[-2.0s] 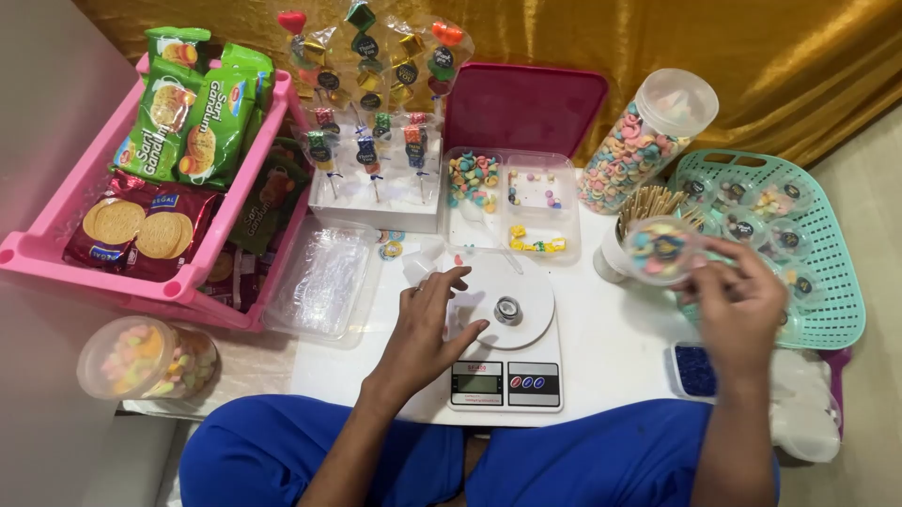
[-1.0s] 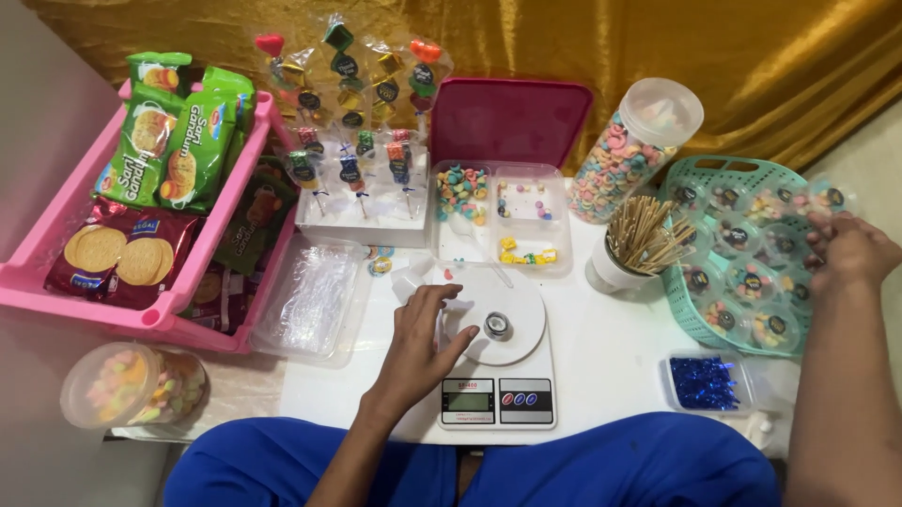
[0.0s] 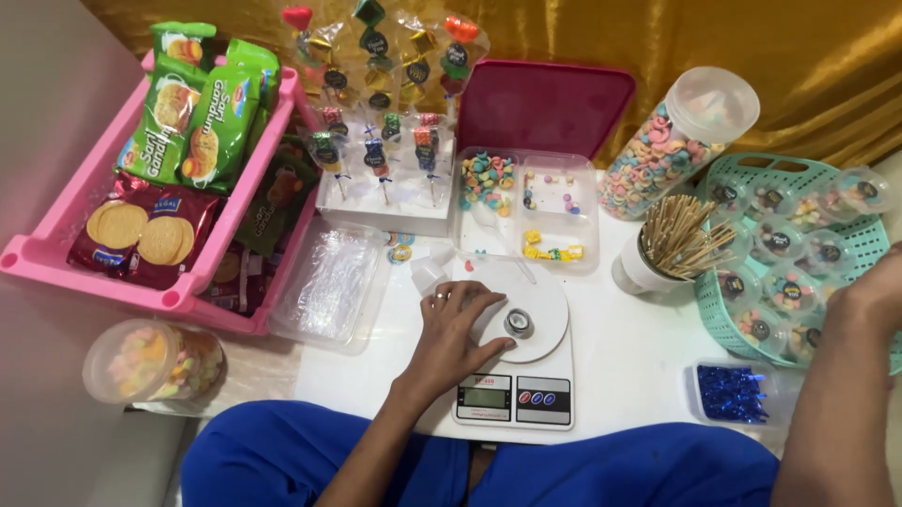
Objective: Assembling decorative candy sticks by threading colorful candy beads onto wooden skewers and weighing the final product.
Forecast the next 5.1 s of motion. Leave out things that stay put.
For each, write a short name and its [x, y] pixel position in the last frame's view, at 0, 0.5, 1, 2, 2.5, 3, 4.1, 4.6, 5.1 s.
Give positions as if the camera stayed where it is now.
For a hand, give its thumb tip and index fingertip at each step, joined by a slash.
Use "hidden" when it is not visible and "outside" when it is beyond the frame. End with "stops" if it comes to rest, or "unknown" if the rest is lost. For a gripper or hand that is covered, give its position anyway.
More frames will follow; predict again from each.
small roll of black stickers: [519, 323] [510, 323] [415, 328] [409, 345] stops
clear plastic spoon: [509, 249] [509, 249] [509, 249] [509, 249] [531, 246] [802, 214] hidden hidden hidden
left hand: [508, 342]/[505, 298] [513, 339]/[506, 319] [423, 345]/[414, 328] [423, 354]/[408, 314] [424, 350]/[409, 312] [425, 348]/[412, 310] stops
right hand: outside/[889, 234] [777, 271]/[778, 260] [716, 272]/[716, 262] [528, 285]/[532, 262] [548, 262]/[542, 243] outside [739, 221]/[750, 199] [735, 225]/[741, 202] [660, 250]/[664, 240]

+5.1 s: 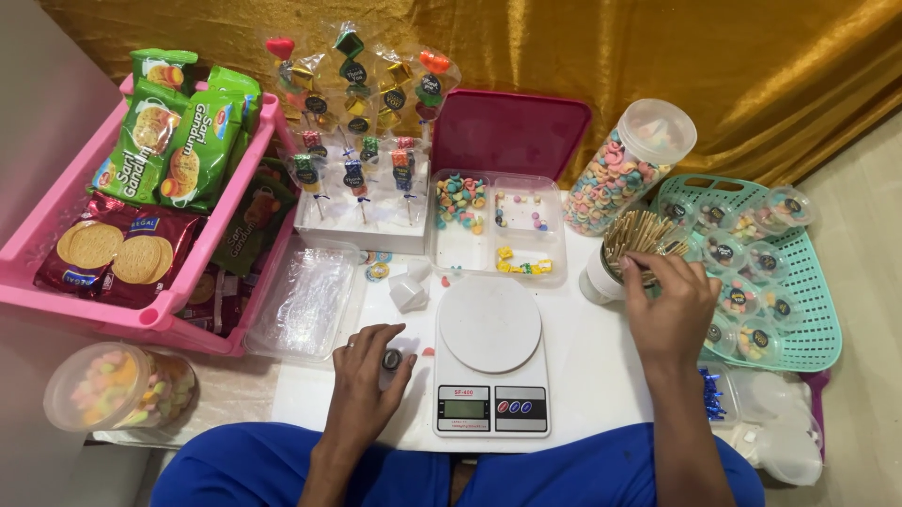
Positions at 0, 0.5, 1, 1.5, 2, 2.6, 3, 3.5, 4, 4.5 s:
wooden skewer: hidden [686, 247] [730, 272] [709, 272] [699, 271] [689, 270] [560, 281] [508, 298] [505, 299] [500, 302]
green wrapped candy: hidden hidden hidden hidden hidden hidden [473, 275] [440, 301] stops
left hand: [411, 362]/[402, 329] [410, 362]/[403, 330] [513, 316]/[510, 296] [533, 269]/[530, 266] [531, 268]/[530, 271] [545, 272]/[540, 274] [466, 279]/[476, 268] [431, 307]/[437, 293] stops
right hand: [627, 264]/[630, 255] [714, 246]/[716, 238] [833, 289]/[819, 296] [806, 282]/[794, 288] [784, 280]/[779, 288] [771, 277]/[768, 281] [632, 276]/[622, 277] [566, 292]/[556, 293] [564, 293]/[554, 293] [554, 296]/[546, 297]

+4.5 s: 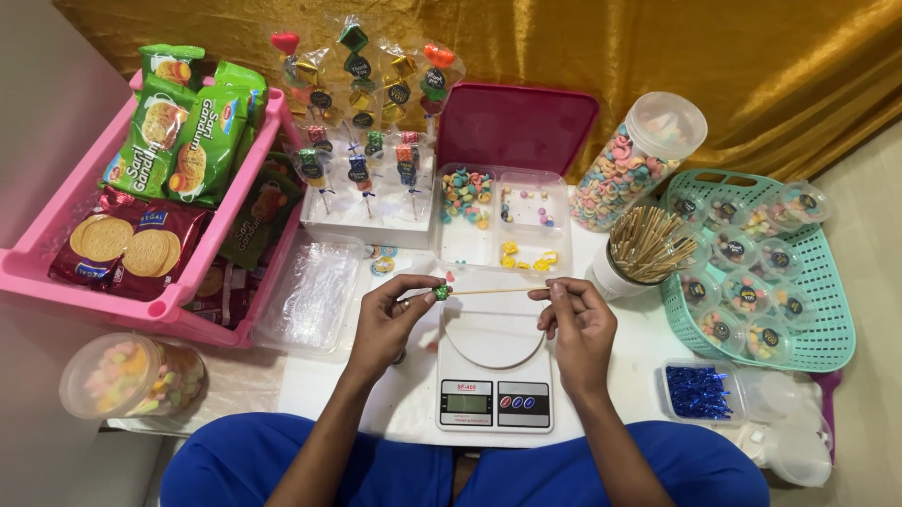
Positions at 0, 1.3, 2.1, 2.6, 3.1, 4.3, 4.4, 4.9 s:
wooden skewer: [502, 292] [481, 310] [479, 317] [475, 317] [475, 315] [471, 307] [472, 305] [544, 267]
green wrapped candy: [441, 292] [451, 293] [448, 296] [446, 296] [449, 297] [444, 289] [445, 289] [518, 247]
right hand: [556, 286]/[548, 286] [496, 318]/[487, 319] [488, 326]/[480, 329] [487, 326]/[480, 325] [489, 325]/[482, 323] [488, 321]/[482, 315] [489, 321]/[483, 314] [571, 286]/[562, 278]

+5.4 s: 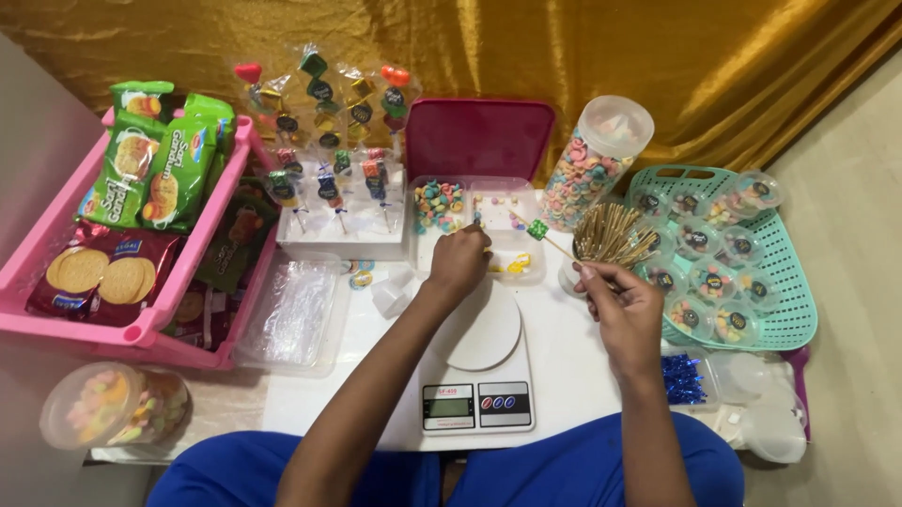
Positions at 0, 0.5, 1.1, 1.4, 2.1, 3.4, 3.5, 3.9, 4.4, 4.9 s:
wooden skewer: [560, 249] [558, 246] [482, 295] [458, 308] [458, 309] [454, 301] [472, 291] [550, 246] stops
green wrapped candy: [537, 230] [534, 228] [453, 285] [428, 300] [430, 301] [429, 297] [445, 282] [528, 233] stops
yellow wrapped candy: hidden hidden [392, 285] [394, 288] [397, 293] [413, 294] [430, 279] [512, 225] stops
left hand: [485, 256]/[487, 248] [489, 249]/[490, 243] [389, 294]/[389, 280] [388, 296]/[394, 284] [397, 303]/[399, 284] [408, 311]/[399, 273] [400, 303]/[394, 270] [434, 288]/[436, 281] [523, 257]/[517, 253] [521, 262]/[520, 258]
right hand: [585, 272]/[579, 265] [585, 270]/[578, 262] [506, 308]/[499, 300] [483, 318]/[475, 313] [483, 318]/[476, 315] [481, 312]/[474, 307] [498, 302]/[489, 295] [583, 266]/[575, 260] stops

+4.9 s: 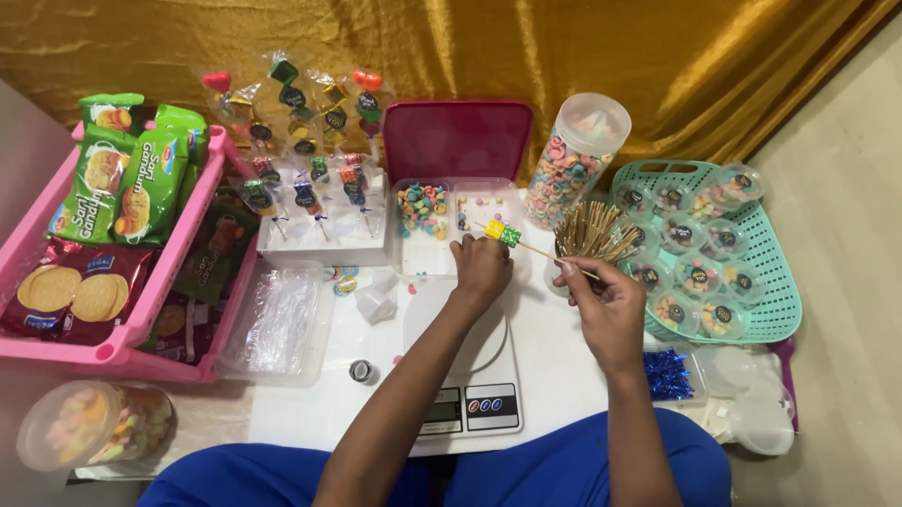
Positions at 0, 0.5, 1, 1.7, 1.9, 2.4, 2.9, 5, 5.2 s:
wooden skewer: [533, 249] [502, 266] [442, 305] [442, 304] [441, 303] [439, 306] [439, 308] [478, 311] [478, 311]
green wrapped candy: [510, 237] [475, 256] [418, 299] [421, 296] [419, 296] [415, 299] [419, 299] [465, 306] [465, 306]
yellow wrapped candy: [495, 230] [460, 250] [404, 296] [407, 292] [405, 292] [401, 293] [404, 294] [451, 302] [451, 302]
yellow wrapped candy: hidden [404, 259] [372, 285] [379, 288] [383, 288] [385, 289] [389, 290] [437, 299] [437, 299]
left hand: [505, 263]/[504, 259] [400, 265]/[400, 248] [362, 295]/[365, 274] [369, 299]/[374, 280] [372, 300]/[377, 280] [377, 301]/[375, 274] [380, 301]/[381, 278] unknown
right hand: [567, 268]/[558, 261] [532, 279]/[525, 271] [471, 315]/[464, 311] [476, 316]/[464, 312] [473, 316]/[463, 311] [467, 317]/[458, 312] [462, 318]/[453, 313] [598, 267]/[611, 263] [594, 272]/[602, 262]

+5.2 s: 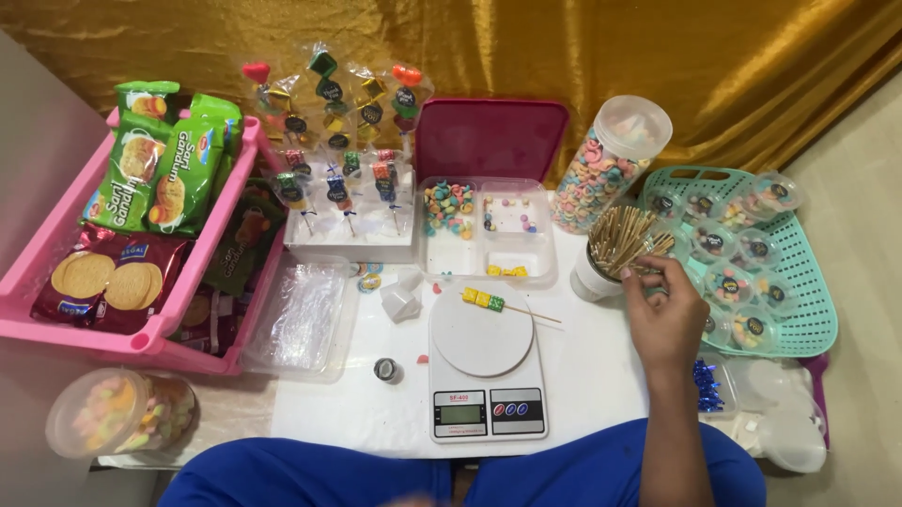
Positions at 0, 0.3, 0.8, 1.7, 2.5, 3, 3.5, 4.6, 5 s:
wooden skewer: hidden [637, 255] [668, 266] [651, 250] [474, 310] [478, 308] [475, 308] stops
yellow wrapped candy: hidden hidden hidden [479, 258] [407, 295] stops
left hand: outside [511, 308]/[504, 328] [496, 259]/[495, 261] [478, 263]/[482, 249] [403, 306]/[413, 290] [409, 314]/[419, 293] [412, 317]/[418, 295] [413, 323]/[415, 298] [406, 308]/[416, 294]
right hand: [631, 273]/[639, 264] [645, 264]/[650, 255] [720, 256]/[722, 257] [708, 266]/[707, 269] [529, 312]/[521, 310] stops

